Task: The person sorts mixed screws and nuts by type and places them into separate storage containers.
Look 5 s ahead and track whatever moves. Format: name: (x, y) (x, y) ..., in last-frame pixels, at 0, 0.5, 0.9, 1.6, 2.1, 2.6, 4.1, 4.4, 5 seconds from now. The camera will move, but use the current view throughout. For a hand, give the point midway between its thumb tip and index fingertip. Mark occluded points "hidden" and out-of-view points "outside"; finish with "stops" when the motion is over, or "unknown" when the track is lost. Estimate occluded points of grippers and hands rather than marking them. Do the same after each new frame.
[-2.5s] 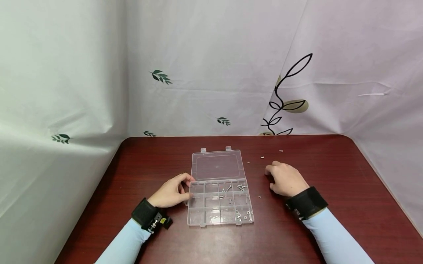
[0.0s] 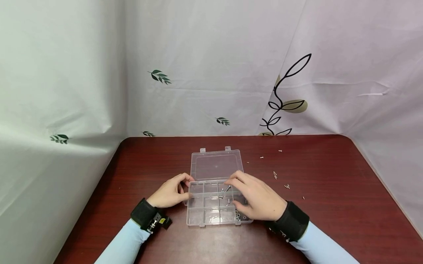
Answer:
small silver screw: (261, 157) (261, 157) hidden hidden (247, 169) (229, 188) hidden hidden hidden
right hand: (231, 195) (242, 180) (261, 158) (263, 165) (250, 171) (234, 190) (262, 156) (276, 151) (284, 154)

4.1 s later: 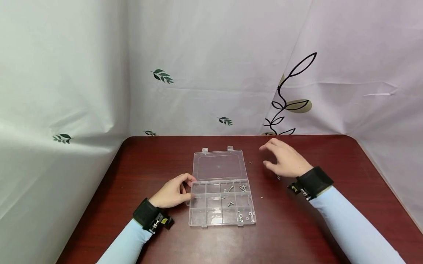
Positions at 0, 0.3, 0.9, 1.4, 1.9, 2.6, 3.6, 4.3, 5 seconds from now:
small silver screw: hidden hidden (282, 153) (268, 163) (238, 184) hidden hidden hidden hidden
tiny silver screw: (251, 162) (251, 162) (251, 162) (251, 162) (251, 162) (251, 162) (250, 163) (251, 171) (251, 180)
right hand: (265, 157) (279, 151) (287, 154) (273, 165) (242, 185) (227, 193) (253, 164) (257, 168) (258, 181)

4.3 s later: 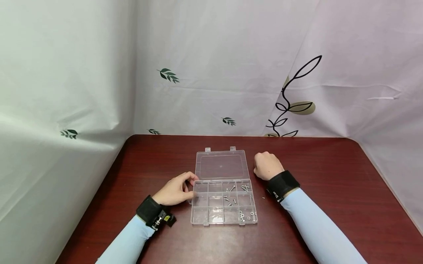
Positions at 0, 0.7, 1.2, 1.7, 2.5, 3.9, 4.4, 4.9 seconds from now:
tiny silver screw: (253, 171) (254, 180) (236, 204) hidden hidden hidden hidden hidden
tiny silver screw: (264, 197) (264, 197) hidden hidden hidden (249, 195) (233, 210) hidden
right hand: (260, 169) (260, 181) (242, 206) (236, 207) (264, 195) (257, 197) (238, 214) (229, 208)

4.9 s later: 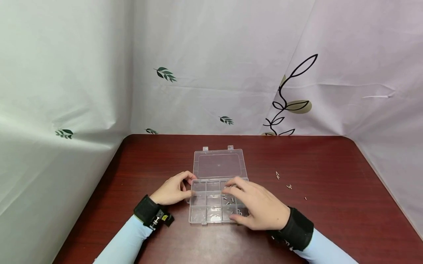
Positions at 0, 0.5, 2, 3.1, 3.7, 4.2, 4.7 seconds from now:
tiny silver screw: (305, 198) (305, 198) (299, 208) hidden hidden hidden hidden
right hand: (227, 207) (250, 190) (305, 211) (227, 212) (265, 189) (283, 184) (294, 189)

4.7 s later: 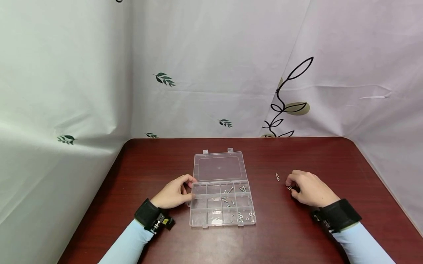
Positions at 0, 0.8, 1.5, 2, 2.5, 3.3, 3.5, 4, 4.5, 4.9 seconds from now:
tiny silver screw: (290, 188) (290, 188) (290, 188) (290, 188) (289, 190) (284, 192) (271, 195) (234, 214) (224, 219) (224, 219)
right hand: (294, 190) (295, 190) (296, 190) (295, 192) (295, 193) (291, 194) (278, 198) (241, 216) (234, 213) (264, 192)

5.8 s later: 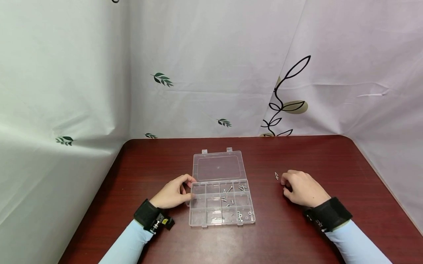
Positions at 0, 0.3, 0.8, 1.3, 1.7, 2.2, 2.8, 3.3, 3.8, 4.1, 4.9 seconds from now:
small silver screw: (284, 188) (285, 188) (282, 193) (242, 191) (215, 198) hidden hidden hidden hidden hidden hidden
tiny silver screw: (286, 180) (286, 180) (286, 180) (286, 180) (286, 180) (286, 180) hidden hidden (287, 182) (286, 186) (230, 192)
right hand: (288, 189) (290, 190) (288, 193) (250, 193) (223, 200) (213, 199) (255, 186) (286, 181) (293, 184) (293, 189) (239, 194)

